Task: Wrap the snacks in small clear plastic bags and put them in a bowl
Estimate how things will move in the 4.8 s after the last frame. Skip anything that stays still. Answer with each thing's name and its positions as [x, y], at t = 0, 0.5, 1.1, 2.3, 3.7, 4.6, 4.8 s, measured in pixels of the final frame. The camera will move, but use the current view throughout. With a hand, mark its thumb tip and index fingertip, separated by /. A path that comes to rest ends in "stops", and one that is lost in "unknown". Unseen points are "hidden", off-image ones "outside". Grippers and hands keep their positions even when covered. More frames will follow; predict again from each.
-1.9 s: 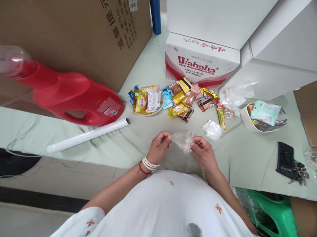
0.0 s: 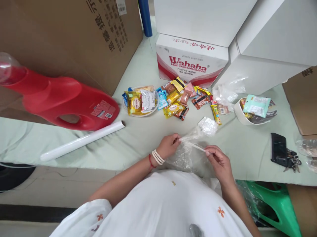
clear plastic wrap sheet: [189, 151] [186, 153] [181, 149] [184, 145] [187, 144] [180, 147] [180, 147]
red and black snack packet: [181, 113] [181, 113] [181, 113] [181, 113] [178, 141] stops
left hand: [183, 142]/[181, 144] [178, 136]/[180, 148] [162, 149]/[166, 149] [169, 137]/[172, 133] [168, 144]/[172, 127] [163, 151]/[164, 132] [154, 150]/[162, 136]
right hand: [206, 153]/[204, 153] [194, 149]/[194, 144] [192, 135]/[192, 139] [203, 146]/[203, 154] [190, 132]/[176, 130] [177, 145]/[173, 134] [179, 148]/[173, 134]

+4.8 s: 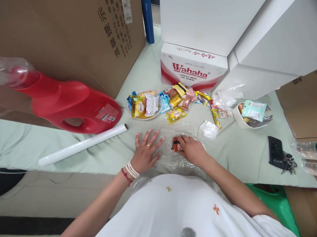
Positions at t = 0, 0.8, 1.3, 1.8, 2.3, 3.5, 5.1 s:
clear plastic wrap sheet: [183, 150] [181, 140] [184, 139] [184, 138] [177, 143] [188, 144] [262, 114]
red and black snack packet: [180, 145] [183, 144] [183, 144] [183, 144] [180, 143] [184, 143] [261, 115]
left hand: [157, 153]/[165, 139] [158, 141]/[158, 139] [166, 146]/[171, 139] [175, 137]/[165, 119] [166, 135]/[169, 132] [186, 146]/[181, 133] [154, 159]/[161, 151]
right hand: [182, 151]/[176, 137] [202, 148]/[197, 149] [190, 128]/[190, 121] [188, 127]/[185, 127] [183, 152]/[173, 148] [195, 147]/[195, 145] [267, 123]/[264, 120]

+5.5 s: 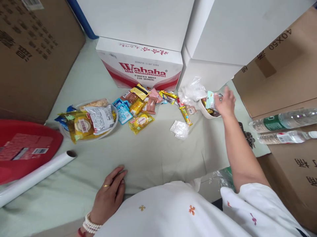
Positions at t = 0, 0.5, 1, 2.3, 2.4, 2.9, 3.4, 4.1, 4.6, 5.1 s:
clear plastic wrap sheet: [231, 101] [242, 97] stops
red and black snack packet: [231, 102] [242, 98] stops
white bowl of snacks: [211, 107] [213, 104] [228, 102] [228, 100] [229, 100] [228, 103] stops
clear plastic wrap sheet: hidden hidden hidden hidden hidden [193, 107] [193, 105] [167, 140] [165, 146] [164, 134]
left hand: [123, 181]/[128, 172] [123, 181]/[128, 172] [124, 181]/[128, 172] [124, 181]/[128, 173] [123, 182]/[127, 174] [123, 171]/[129, 166] [123, 175]/[130, 172] [163, 142]/[163, 145] [160, 138]/[158, 142] [144, 148]/[143, 153]
right hand: [216, 97]/[224, 91] [207, 112]/[204, 104] [225, 111]/[223, 104] [218, 93]/[222, 92] [215, 94]/[216, 95] [201, 106]/[201, 108] [193, 101]/[195, 104] [172, 139]/[175, 140] [173, 143]/[175, 143] [187, 134]/[190, 126]

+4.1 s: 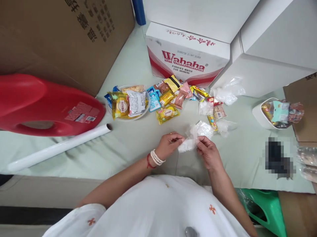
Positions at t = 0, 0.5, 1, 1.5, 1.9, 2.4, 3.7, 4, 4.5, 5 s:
clear plastic wrap sheet: [190, 140] [187, 145] [192, 134] [179, 141] [175, 141] [174, 136] [178, 154] [176, 157] stops
brown snack packet with barcode: [179, 99] [179, 99] [179, 99] [179, 99] [179, 99] [179, 99] [179, 99] [179, 99] [192, 112] [172, 145]
left hand: [185, 139]/[184, 142] [185, 135]/[181, 138] [170, 142]/[167, 146] [151, 126]/[154, 132] [171, 142]/[167, 141] [169, 135]/[166, 138] [158, 156]/[165, 142] [164, 152]/[166, 139] [168, 163]/[167, 138] [160, 162]/[163, 139]
right hand: [196, 140]/[197, 142] [196, 144]/[197, 145] [214, 140]/[219, 132] [187, 136]/[186, 141] [186, 139]/[186, 141] [178, 149]/[181, 146] [219, 152]/[219, 151] [191, 114]/[186, 108] [194, 115]/[193, 109] [176, 152]/[174, 145]

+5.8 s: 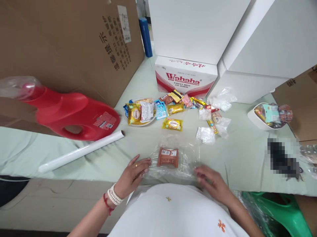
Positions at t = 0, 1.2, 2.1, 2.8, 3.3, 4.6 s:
clear plastic wrap sheet: [174, 160] [172, 157] [170, 153] [171, 148] [172, 151] [177, 156]
left hand: [145, 171]/[152, 167] [149, 167]/[153, 151] [145, 161]/[147, 163] [153, 150]/[148, 144] [158, 148]/[152, 136] [173, 158]/[174, 158]
right hand: [200, 175]/[195, 170] [176, 163]/[171, 155] [190, 170]/[186, 171] [188, 145]/[186, 144] [176, 146]/[173, 145] [186, 158]/[185, 153]

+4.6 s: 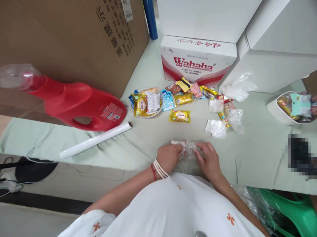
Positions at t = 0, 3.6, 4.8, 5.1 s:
clear plastic wrap sheet: [184, 149] [304, 91] stops
brown snack packet with barcode: [181, 148] [304, 91] stops
clear plastic wrap sheet: [236, 120] [236, 120] [192, 131] [188, 132]
right hand: [193, 152]/[192, 146] [238, 123]/[239, 120] [218, 133]/[218, 136] [209, 143]/[208, 144]

